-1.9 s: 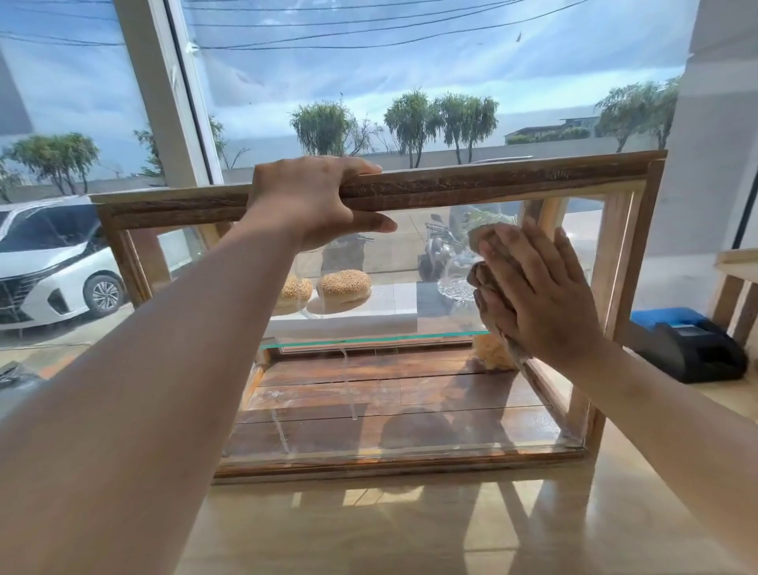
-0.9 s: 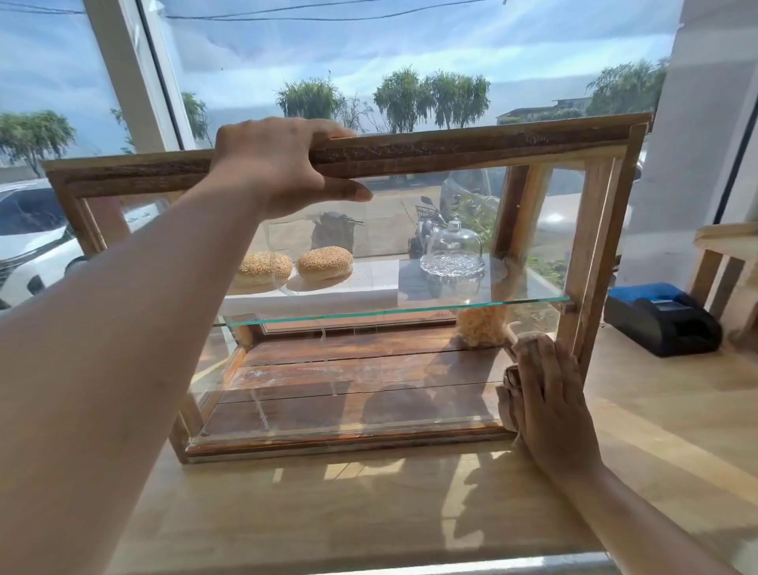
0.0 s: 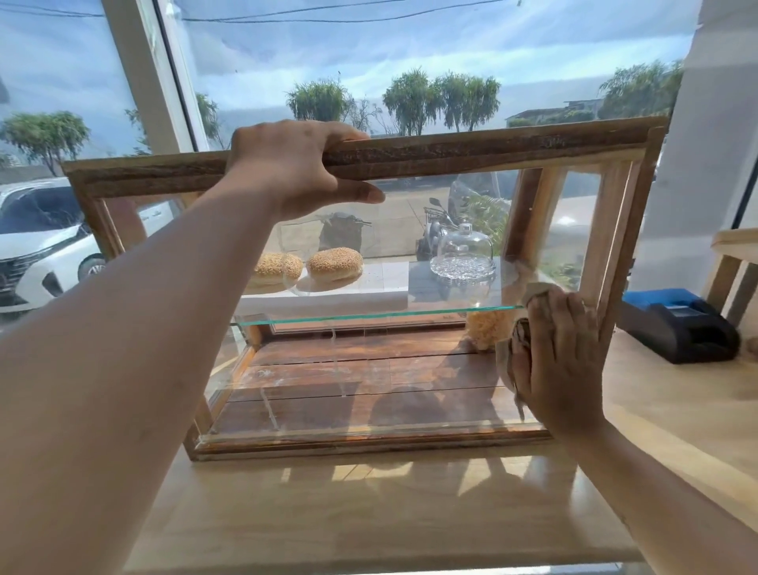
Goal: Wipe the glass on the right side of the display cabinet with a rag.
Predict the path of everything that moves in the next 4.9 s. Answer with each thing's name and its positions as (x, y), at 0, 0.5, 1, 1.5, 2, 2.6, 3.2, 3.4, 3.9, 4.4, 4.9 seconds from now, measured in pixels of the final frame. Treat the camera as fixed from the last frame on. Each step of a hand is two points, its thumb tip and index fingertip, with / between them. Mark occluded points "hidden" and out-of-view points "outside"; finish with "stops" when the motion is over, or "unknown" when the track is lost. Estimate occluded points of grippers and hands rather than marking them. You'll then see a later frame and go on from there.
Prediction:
beige rag: (531, 340) (529, 370) (519, 264) (494, 388) (481, 247) (461, 391) (426, 259) (401, 318) (431, 307) (384, 262) (425, 271)
left hand: (397, 185)/(372, 126) (396, 184)/(374, 127) (395, 185)/(374, 126) (398, 187)/(374, 127) (396, 186)/(372, 125) (396, 186)/(372, 130) (393, 187)/(368, 129) (393, 186)/(369, 128) (369, 180)/(361, 130) (334, 182)/(316, 140) (360, 189)/(327, 143)
right hand: (517, 334)/(538, 295) (514, 362)/(528, 320) (512, 263)/(540, 214) (481, 381)/(499, 343) (479, 229)/(496, 178) (436, 393)/(449, 351) (420, 249)/(430, 204) (393, 313)/(392, 271) (418, 303)/(417, 260) (377, 262)/(372, 219) (418, 273)/(414, 231)

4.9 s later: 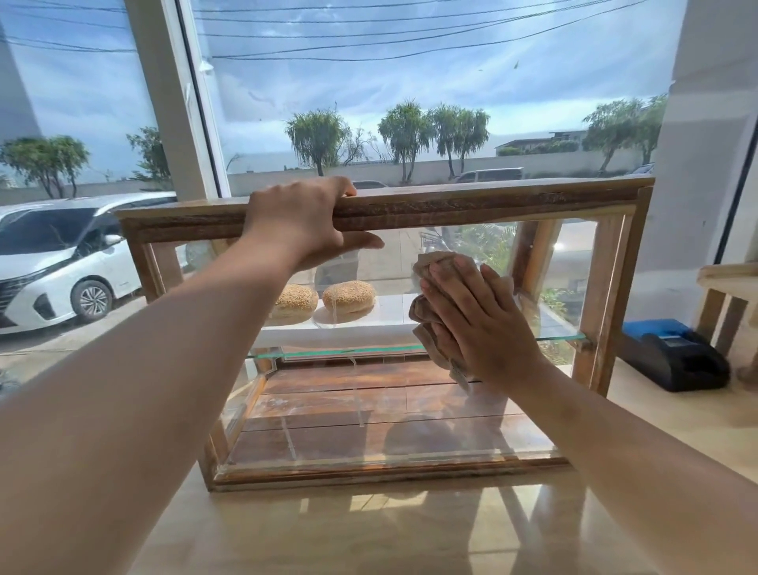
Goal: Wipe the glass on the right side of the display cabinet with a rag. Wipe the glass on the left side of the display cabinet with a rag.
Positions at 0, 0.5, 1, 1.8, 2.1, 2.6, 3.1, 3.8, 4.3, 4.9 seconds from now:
beige rag: (442, 308) (435, 354) (417, 564) (443, 542) (412, 454) (350, 283) (253, 289) (277, 287) (339, 276) (322, 279)
left hand: (387, 237)/(354, 194) (349, 291)/(328, 244) (368, 524)/(360, 475) (442, 561)/(451, 531) (434, 548)/(422, 541) (370, 291)/(342, 252) (270, 290)/(236, 270) (287, 290)/(262, 266) (364, 279)/(337, 256) (339, 275)/(307, 262)
right hand: (435, 310)/(432, 273) (433, 351)/(426, 308) (389, 551)/(382, 480) (387, 233)/(408, 181) (391, 229)/(415, 178) (390, 226)/(417, 177) (397, 221)/(418, 177) stops

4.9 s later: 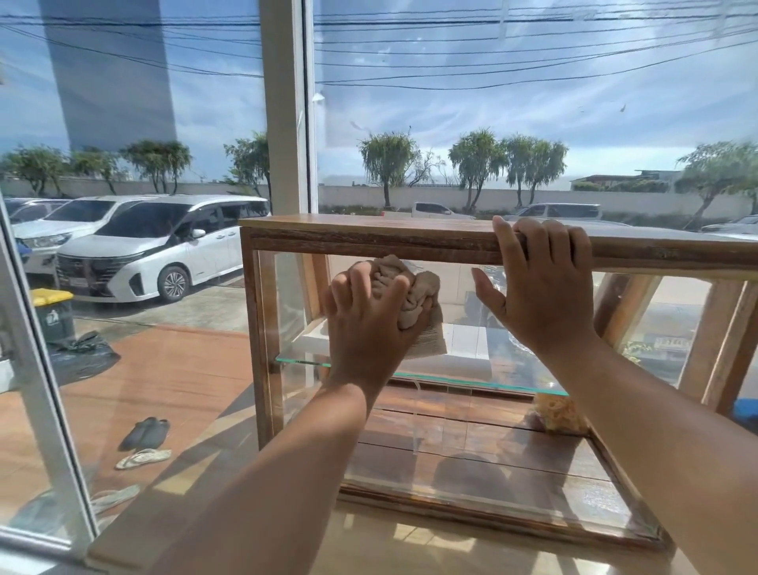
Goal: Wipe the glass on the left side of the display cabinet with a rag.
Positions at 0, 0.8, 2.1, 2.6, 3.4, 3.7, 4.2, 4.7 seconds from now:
beige rag: (403, 302) (398, 300) (402, 304) (352, 317) (348, 322) (369, 321) (343, 340) (374, 349)
left hand: (420, 301)/(390, 284) (412, 300)/(384, 279) (428, 302)/(389, 288) (372, 315)/(342, 298) (365, 326)/(342, 299) (388, 321)/(358, 300) (344, 341)/(337, 316) (381, 346)/(371, 326)
right hand: (487, 256)/(516, 215) (468, 268)/(513, 221) (465, 269)/(515, 224) (468, 264)/(516, 223) (417, 259)/(462, 218) (430, 259)/(469, 217) stops

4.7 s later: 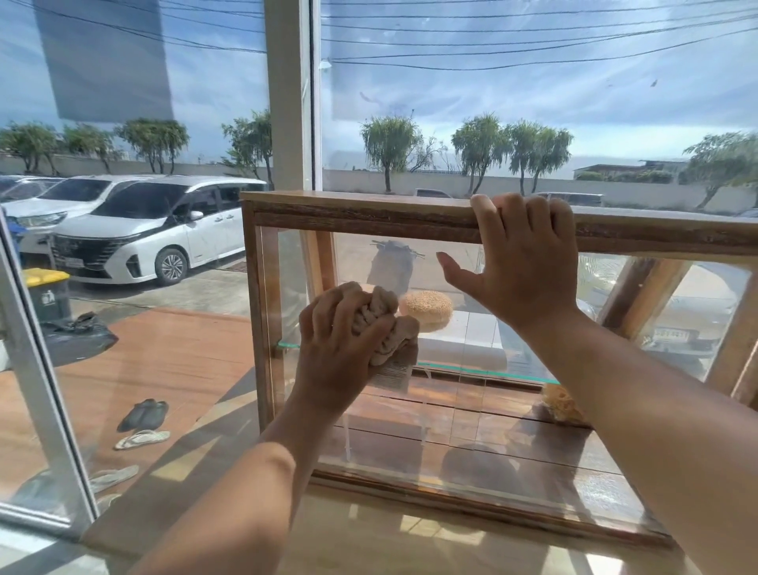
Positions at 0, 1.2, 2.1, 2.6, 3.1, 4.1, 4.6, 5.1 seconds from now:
beige rag: (384, 336) (413, 343) (396, 364) (428, 364) (396, 357) (419, 422) (421, 446) (415, 442)
left hand: (391, 333)/(381, 311) (431, 347)/(418, 323) (408, 364)/(396, 343) (446, 366)/(432, 341) (403, 356)/(400, 336) (431, 421)/(427, 414) (423, 446)/(432, 444) (417, 441)/(419, 425)

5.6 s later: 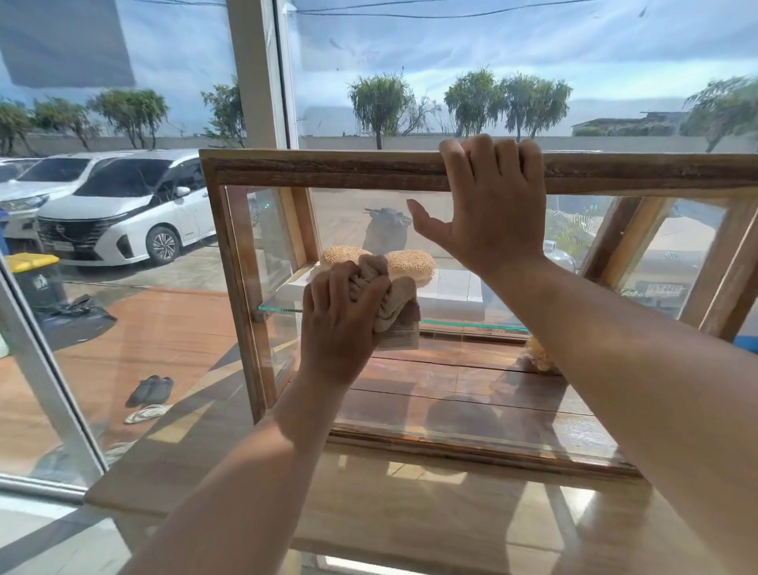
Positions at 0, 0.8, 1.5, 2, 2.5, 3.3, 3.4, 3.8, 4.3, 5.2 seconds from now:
beige rag: (385, 299) (344, 313) (305, 347) (336, 411) (321, 370) (324, 398) (313, 350) (306, 289) (320, 404) (346, 225)
left hand: (389, 301)/(377, 278) (345, 325)/(330, 293) (311, 350)/(289, 329) (356, 419)/(334, 392) (330, 373)/(320, 355) (335, 412)/(326, 387) (330, 361)/(315, 337) (307, 284)/(286, 276) (321, 407)/(309, 395) (345, 224)/(322, 207)

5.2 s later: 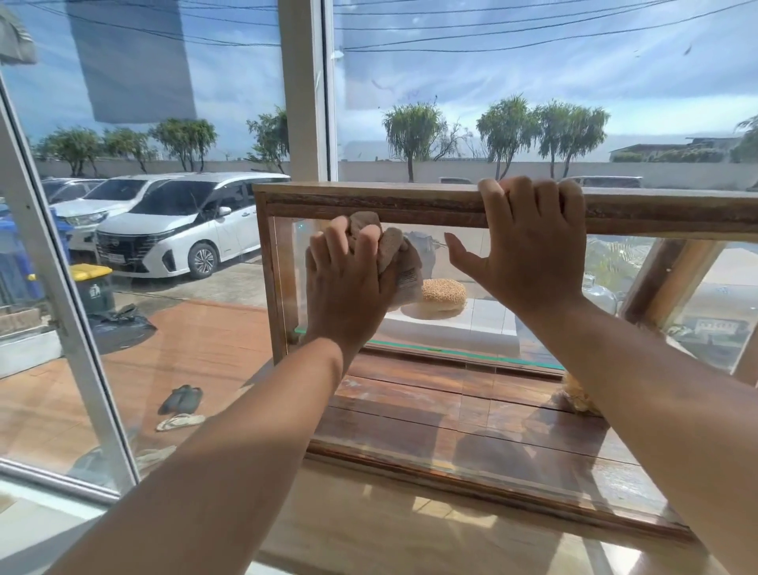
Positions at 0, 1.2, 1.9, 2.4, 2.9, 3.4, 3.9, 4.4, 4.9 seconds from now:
beige rag: (385, 255) (348, 251) (356, 402) (335, 282) (320, 246) (331, 250) (339, 373) (342, 361) (375, 287)
left hand: (384, 254)/(363, 237) (355, 253)/(331, 238) (358, 400)/(342, 391) (338, 278)/(315, 270) (323, 250)/(293, 232) (333, 241)/(301, 231) (342, 372)/(315, 350) (350, 366)/(332, 341) (370, 288)/(348, 267)

